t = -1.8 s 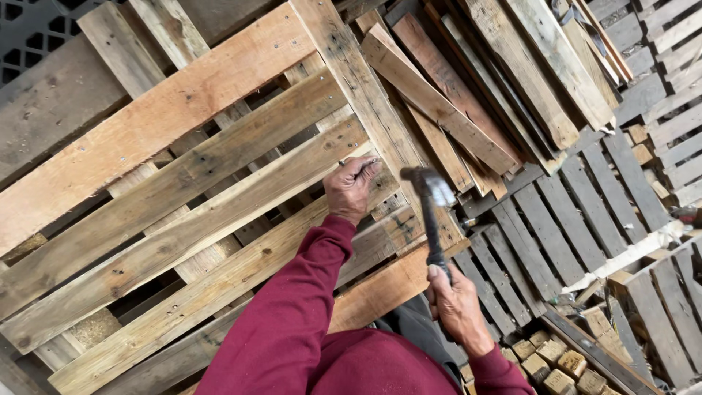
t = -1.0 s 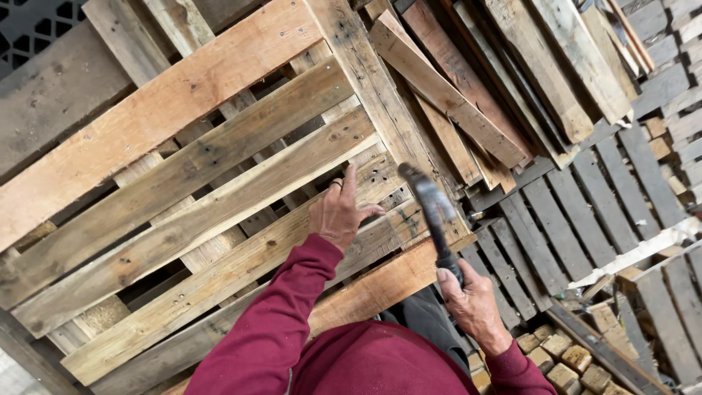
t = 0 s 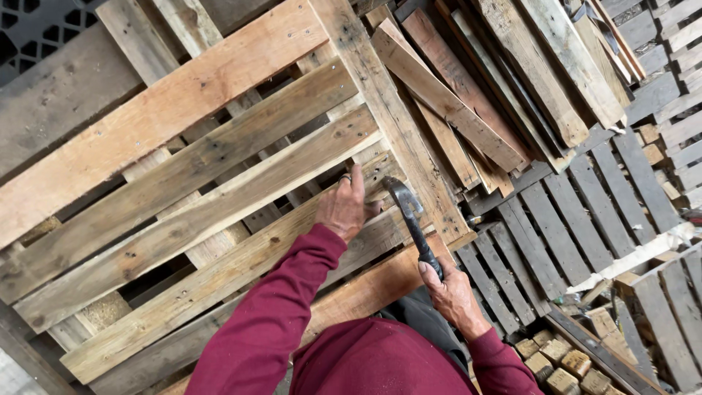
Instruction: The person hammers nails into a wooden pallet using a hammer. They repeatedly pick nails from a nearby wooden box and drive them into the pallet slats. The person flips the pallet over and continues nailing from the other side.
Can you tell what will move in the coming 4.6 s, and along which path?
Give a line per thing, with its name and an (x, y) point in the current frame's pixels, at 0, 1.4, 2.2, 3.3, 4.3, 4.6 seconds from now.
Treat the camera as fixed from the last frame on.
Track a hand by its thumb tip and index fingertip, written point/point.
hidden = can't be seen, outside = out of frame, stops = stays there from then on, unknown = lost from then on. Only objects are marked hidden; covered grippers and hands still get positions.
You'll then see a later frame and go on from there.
claw hammer with black grip: (415, 228) (425, 217) (455, 217) (435, 223) (597, 220) (429, 237)
handful of dark nails: hidden (341, 185) (347, 189) (368, 177) (346, 167) (345, 165)
left hand: (390, 198)/(357, 161) (350, 175)/(349, 168) (341, 164)/(345, 169) (390, 174)/(389, 168) (358, 150)/(350, 152) (349, 150)/(349, 146)
right hand: (423, 264)/(427, 277) (430, 240)/(425, 254) (445, 252)/(441, 254) (438, 263)/(431, 268) (544, 270)/(510, 268) (436, 264)/(435, 284)

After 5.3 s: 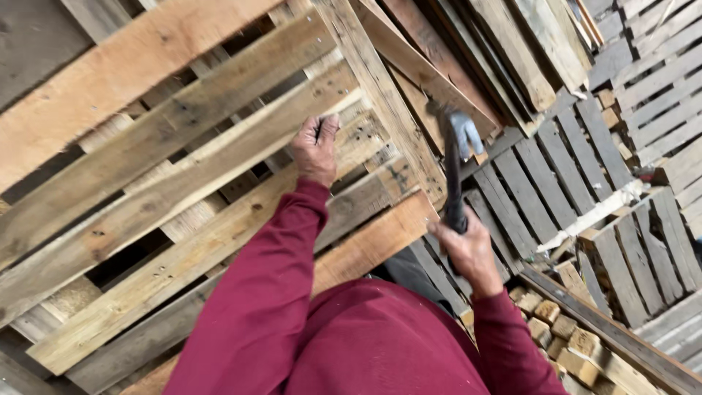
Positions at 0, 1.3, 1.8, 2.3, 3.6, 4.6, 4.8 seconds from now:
claw hammer with black grip: (453, 170) (419, 125) (420, 240) (427, 237) (484, 219) (436, 213) (511, 203)
handful of dark nails: (318, 128) (305, 231) (350, 213) (366, 203) (357, 153) (358, 155) (358, 146)
left hand: (338, 117)/(340, 126) (302, 211)/(310, 212) (354, 191)/(361, 181) (375, 176)/(374, 184) (364, 143)/(367, 138) (363, 142)/(364, 136) (366, 134)/(369, 131)
right hand: (435, 225)/(445, 226) (411, 175)/(422, 170) (405, 290)/(412, 286) (408, 279)/(407, 274) (438, 259)/(428, 263) (435, 246)/(432, 258) (472, 254)/(461, 255)

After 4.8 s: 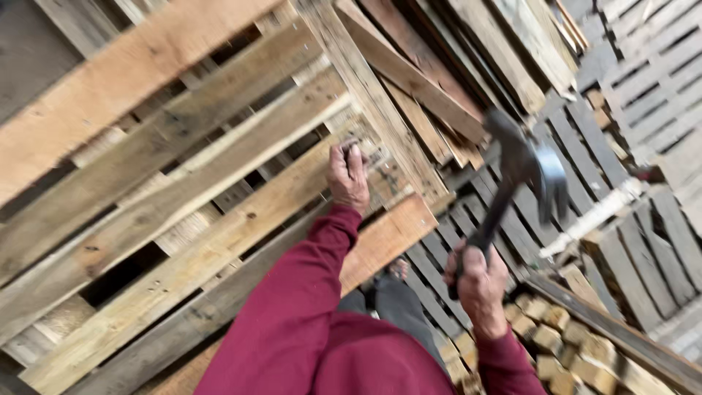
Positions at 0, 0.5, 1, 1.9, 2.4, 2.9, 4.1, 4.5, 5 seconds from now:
claw hammer with black grip: (502, 200) (447, 214) (428, 229) (455, 226) (447, 216) (433, 220) (448, 260) (443, 254) (437, 262)
handful of dark nails: (348, 151) (356, 194) (364, 207) (382, 184) (343, 168) (347, 169) (388, 231) (393, 251) (397, 260)
left hand: (355, 139)/(358, 136) (357, 170)/(363, 160) (369, 179)/(368, 178) (399, 182)/(400, 169) (343, 158)/(343, 147) (348, 147)/(348, 136) (384, 205)/(391, 205) (384, 226)/(397, 227) (390, 230)/(405, 238)
right hand: (467, 253)/(456, 256) (439, 257)/(432, 265) (428, 266)/(422, 275) (438, 270)/(433, 271) (438, 251)/(435, 262) (440, 247)/(440, 259) (448, 296)/(444, 301) (449, 296)/(445, 302) (439, 295)/(434, 296)

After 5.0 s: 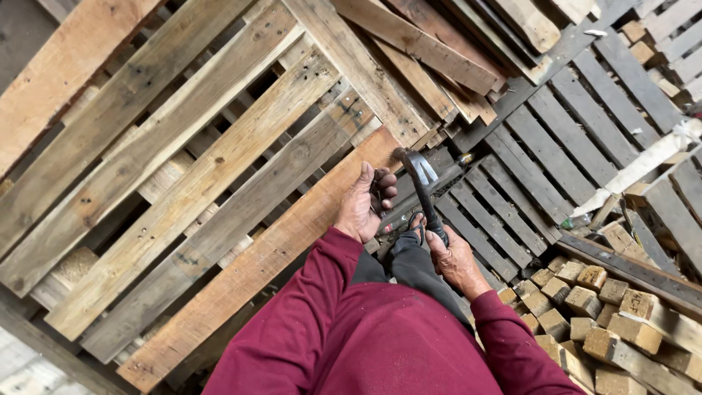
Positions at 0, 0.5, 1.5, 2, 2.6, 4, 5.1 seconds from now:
claw hammer with black grip: (426, 200) (419, 203) (418, 185) (426, 173) (548, 67) (495, 109) (651, 119)
handful of dark nails: (376, 195) (357, 182) (370, 138) (328, 139) (318, 135) (348, 148) (305, 144)
left hand: (364, 163)/(384, 173) (361, 170)/(374, 166) (392, 129)/(389, 119) (328, 120)/(331, 124) (319, 114)/(315, 108) (362, 135)/(362, 124) (305, 124)/(303, 128)
right hand: (428, 232)/(426, 237) (412, 232)/(410, 243) (419, 225)/(419, 235) (429, 204)/(433, 216) (512, 158)/(497, 169) (500, 176)/(478, 192) (578, 148)/(512, 135)

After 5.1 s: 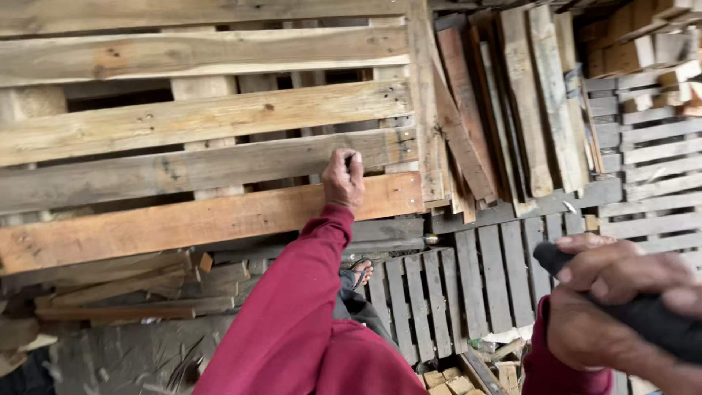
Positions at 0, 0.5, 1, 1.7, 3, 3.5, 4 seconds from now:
claw hammer with black grip: (647, 318) (472, 264) (331, 159) outside (153, 51) (77, 22) outside
handful of dark nails: (348, 163) (351, 160) (345, 157) (26, 64) outside outside outside
left hand: (359, 148)/(354, 150) (363, 144)/(359, 146) (351, 135)/(349, 142) (0, 53)/(7, 48) outside outside outside
right hand: (586, 308)/(531, 266) (442, 287)/(429, 284) unknown

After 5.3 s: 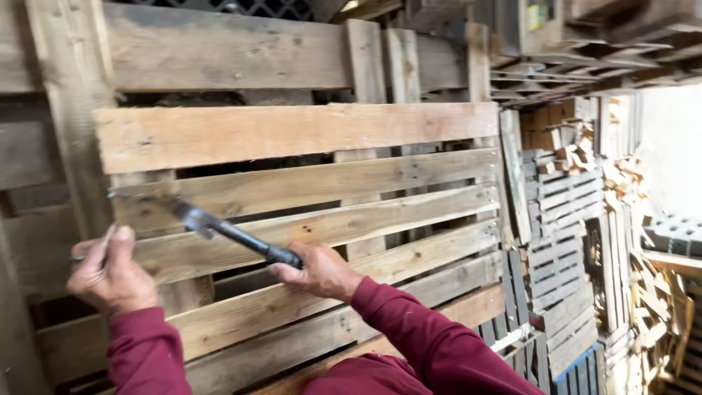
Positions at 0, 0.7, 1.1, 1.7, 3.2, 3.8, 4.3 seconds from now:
claw hammer with black grip: (241, 237) (259, 217) (263, 197) (316, 180) (280, 164) (256, 208) (270, 224)
handful of dark nails: (105, 248) (117, 221) (111, 219) (100, 211) (101, 235) (116, 234) (68, 228)
left hand: (129, 226)/(117, 217) (117, 198)/(110, 192) (115, 195)/(112, 192) (110, 186)/(108, 188) (58, 222)/(53, 215) (74, 223)/(75, 216) (73, 204)/(79, 212)
right hand: (275, 268)/(290, 263) (279, 247)/(289, 254) (280, 221)/(289, 239) (263, 225)/(234, 219) (253, 220)/(253, 206) (270, 244)/(278, 245) (283, 253)/(296, 259)

